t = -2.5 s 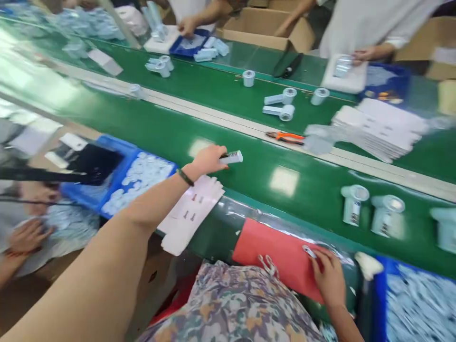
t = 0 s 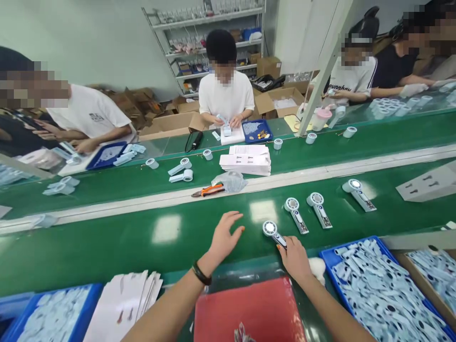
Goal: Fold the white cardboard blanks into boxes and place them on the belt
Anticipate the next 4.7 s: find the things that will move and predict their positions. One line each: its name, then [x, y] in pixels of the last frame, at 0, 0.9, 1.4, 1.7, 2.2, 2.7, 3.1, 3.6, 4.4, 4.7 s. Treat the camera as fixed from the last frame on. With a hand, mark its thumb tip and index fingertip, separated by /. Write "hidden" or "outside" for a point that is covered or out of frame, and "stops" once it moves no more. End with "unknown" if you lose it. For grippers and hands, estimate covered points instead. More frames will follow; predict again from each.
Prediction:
light blue handheld fan: [274, 234] [293, 232] stops
stack of white cardboard blanks: [247, 160] [240, 161] [236, 156] [219, 157] outside outside outside outside stops
left hand: [239, 227]/[241, 217] [224, 160]/[220, 164] [220, 158]/[214, 163] [187, 171]/[181, 172] outside outside outside outside outside outside
right hand: [282, 248]/[280, 243] [266, 149]/[262, 161] [255, 148]/[255, 152] unknown

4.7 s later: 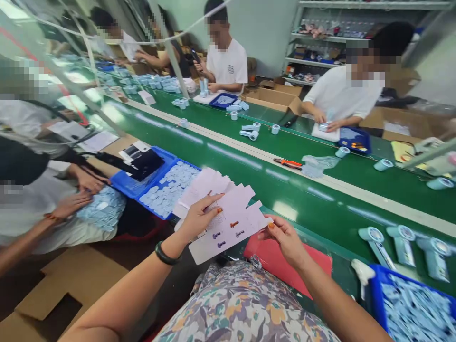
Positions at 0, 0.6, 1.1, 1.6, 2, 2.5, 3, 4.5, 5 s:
white cardboard box blank: [227, 224] [317, 284] [338, 267] [405, 267] [411, 270] [429, 295] outside [389, 211] [357, 194]
left hand: [220, 209]/[223, 197] [282, 255]/[283, 240] [304, 267]/[292, 224] [321, 261]/[310, 216] [319, 258]/[314, 217] [322, 268]/[338, 241] [360, 262]/[341, 237] [347, 254]/[338, 211] [336, 191]/[327, 191]
right hand: [270, 224]/[261, 220] [309, 281]/[301, 272] [360, 260]/[353, 241] [353, 247]/[349, 225] [346, 247]/[349, 224] [351, 254]/[341, 245] [344, 269]/[374, 233] [371, 238]/[347, 223] [338, 206]/[328, 202]

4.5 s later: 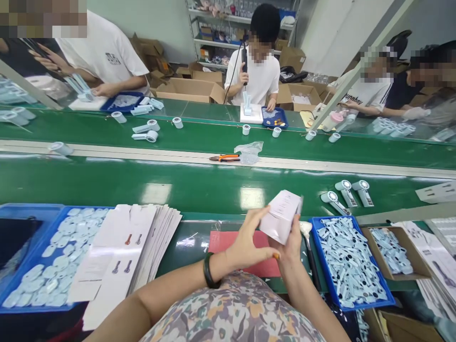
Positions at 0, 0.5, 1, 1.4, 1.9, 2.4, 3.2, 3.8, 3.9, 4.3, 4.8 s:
white cardboard box blank: [281, 217] [266, 193] [287, 190] [268, 187] [272, 193] [294, 185] [305, 184] stops
white cardboard box blank: hidden hidden hidden hidden hidden hidden [127, 255] [126, 268] [125, 272] [148, 301] [255, 299]
left hand: [278, 249]/[266, 203] [263, 180]/[261, 179] [251, 193]/[249, 190] [271, 184]/[263, 180] [263, 197]/[258, 188] [225, 222]/[222, 217] [138, 259]/[102, 247] [121, 278]/[102, 257] [115, 277]/[104, 258] [129, 288]/[134, 262] outside/[243, 278]
right hand: [297, 213]/[280, 204] [271, 191]/[264, 189] [281, 191]/[280, 191] [275, 187]/[261, 188] [274, 193]/[271, 192] [285, 188]/[303, 189] [244, 213]/[245, 210] [149, 247]/[159, 248] [144, 248]/[157, 249] [200, 275]/[194, 266] [261, 280]/[255, 272]

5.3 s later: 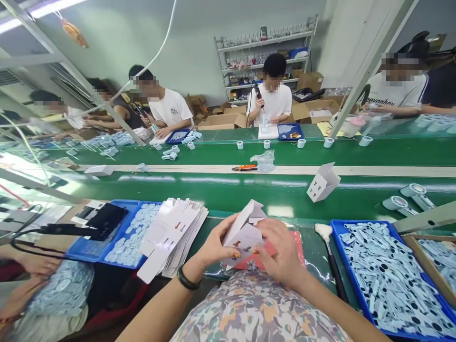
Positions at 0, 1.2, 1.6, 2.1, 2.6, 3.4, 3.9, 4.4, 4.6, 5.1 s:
white cardboard box blank: [244, 233] [243, 218] [247, 223] [252, 226] [244, 224] [239, 198] [311, 176] [326, 184] stops
white cardboard box blank: hidden hidden hidden hidden hidden hidden hidden hidden [173, 229] [169, 247]
left hand: [240, 258]/[241, 216] [246, 237]/[244, 214] [248, 220]/[251, 205] [253, 227]/[258, 203] [248, 225]/[253, 202] [247, 206]/[258, 195] [247, 209]/[257, 196] [183, 231]/[168, 217] [188, 237]/[175, 217] [171, 235]/[170, 222]
right hand: [256, 245]/[252, 236] [251, 230]/[255, 198] [253, 236]/[256, 205] [256, 238]/[259, 208] [249, 237]/[250, 210] [253, 219]/[256, 191] [298, 192]/[314, 190] [296, 201]/[317, 201] [264, 208]/[272, 206] [191, 233]/[196, 233]

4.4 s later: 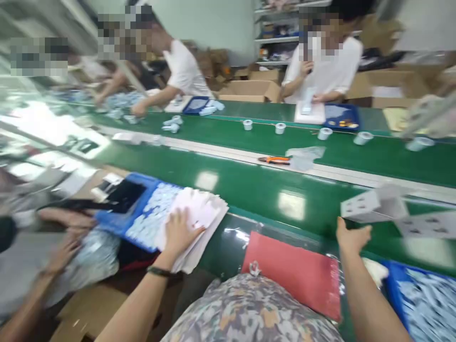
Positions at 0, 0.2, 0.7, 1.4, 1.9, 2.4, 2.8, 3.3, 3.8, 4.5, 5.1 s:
white cardboard box blank: hidden [173, 232] [153, 280] [251, 334] outside outside hidden hidden outside hidden [310, 251]
left hand: [190, 233]/[171, 215] [195, 241]/[180, 216] [177, 246]/[175, 226] [255, 304]/[255, 254] [293, 314]/[277, 248] [299, 301]/[303, 270] [297, 319]/[292, 255] [308, 289]/[298, 244] [316, 293]/[308, 264] [302, 296]/[304, 236] [301, 261]/[306, 220]
right hand: [324, 213]/[350, 217] [286, 218]/[293, 214] [202, 255]/[207, 249] [301, 274]/[289, 261] [319, 308]/[308, 298] [308, 268]/[297, 265] [315, 315]/[320, 242] [308, 318]/[336, 274] [308, 323]/[347, 284] outside/[341, 259] [303, 254]/[304, 227]

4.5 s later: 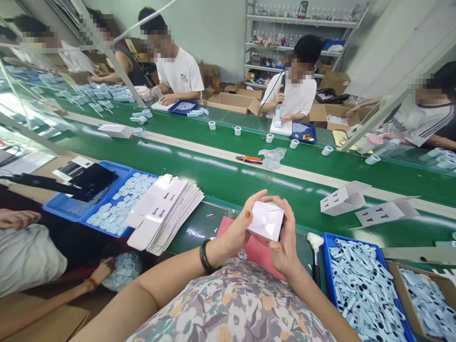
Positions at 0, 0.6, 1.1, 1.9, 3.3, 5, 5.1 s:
white cardboard box blank: [266, 221] [265, 219] [254, 207] [251, 211] [330, 188] stops
white cardboard box blank: hidden hidden hidden hidden [164, 202] [273, 223] [275, 221]
left hand: [253, 217]/[264, 194] [267, 232]/[275, 202] [231, 219]/[231, 208] [240, 227]/[238, 221] [167, 213]/[160, 199] [276, 229]/[272, 214] [274, 231]/[271, 211]
right hand: [274, 249]/[283, 202] [271, 233]/[274, 211] [263, 218]/[260, 204] [254, 224]/[255, 213] [255, 217]/[255, 214] [322, 232]/[305, 226] [324, 233]/[318, 218]

